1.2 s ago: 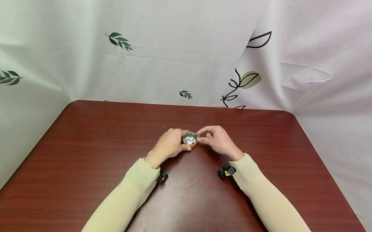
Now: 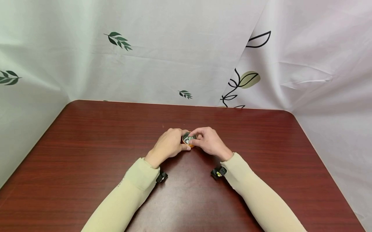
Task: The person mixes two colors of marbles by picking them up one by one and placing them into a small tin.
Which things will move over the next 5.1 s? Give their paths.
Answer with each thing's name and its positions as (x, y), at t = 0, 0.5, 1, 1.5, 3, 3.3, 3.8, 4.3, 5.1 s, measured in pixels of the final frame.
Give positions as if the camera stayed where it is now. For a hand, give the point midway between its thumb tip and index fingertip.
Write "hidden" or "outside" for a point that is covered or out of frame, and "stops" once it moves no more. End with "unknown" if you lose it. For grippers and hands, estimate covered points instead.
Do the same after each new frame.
right hand: (186, 141) (186, 141) (186, 141) (189, 140) (212, 135) (214, 134) (218, 138) (220, 144) (222, 149)

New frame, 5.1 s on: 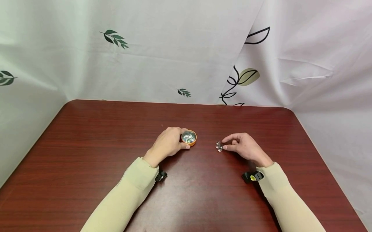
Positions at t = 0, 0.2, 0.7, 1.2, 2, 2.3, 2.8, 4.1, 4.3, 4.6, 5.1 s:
small silver thumbtack: (221, 146) (221, 146) (222, 146) (222, 146) (222, 146) (222, 146) (223, 144) (217, 138) (215, 137) (211, 137) (207, 136)
right hand: (221, 147) (221, 148) (221, 149) (221, 149) (221, 149) (221, 149) (222, 148) (216, 141) (214, 140) (210, 139) (204, 139)

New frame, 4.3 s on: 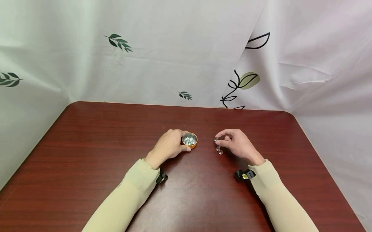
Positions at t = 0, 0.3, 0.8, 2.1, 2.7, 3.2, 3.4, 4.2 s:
small silver thumbtack: (216, 139) (212, 139) (207, 138) (195, 138) (191, 139) (189, 139) (189, 139) hidden
right hand: (214, 142) (211, 141) (205, 141) (192, 140) (188, 141) (186, 141) (185, 141) (189, 139)

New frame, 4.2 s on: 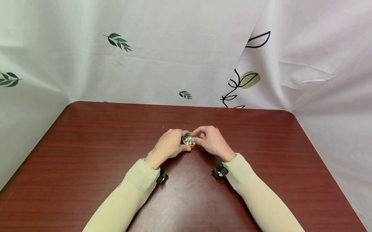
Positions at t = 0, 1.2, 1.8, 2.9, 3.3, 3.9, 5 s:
right hand: (189, 139) (205, 139) (212, 144) (220, 152) stops

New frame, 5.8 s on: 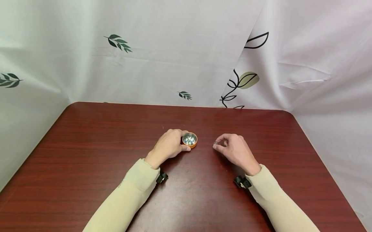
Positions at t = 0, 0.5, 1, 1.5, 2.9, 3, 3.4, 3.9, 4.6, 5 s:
small silver thumbtack: (215, 143) (211, 141) (206, 140) (199, 136) (189, 140) (189, 139) (188, 140) hidden hidden hidden
right hand: (213, 147) (208, 145) (203, 143) (196, 139) (186, 143) (186, 143) (186, 144) (187, 140) (193, 136) (200, 137)

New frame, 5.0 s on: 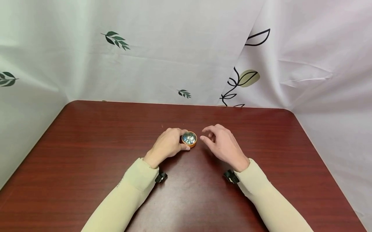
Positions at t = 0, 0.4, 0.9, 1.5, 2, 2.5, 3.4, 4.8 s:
right hand: (199, 136) (205, 139) (212, 142) (219, 142) (219, 144) stops

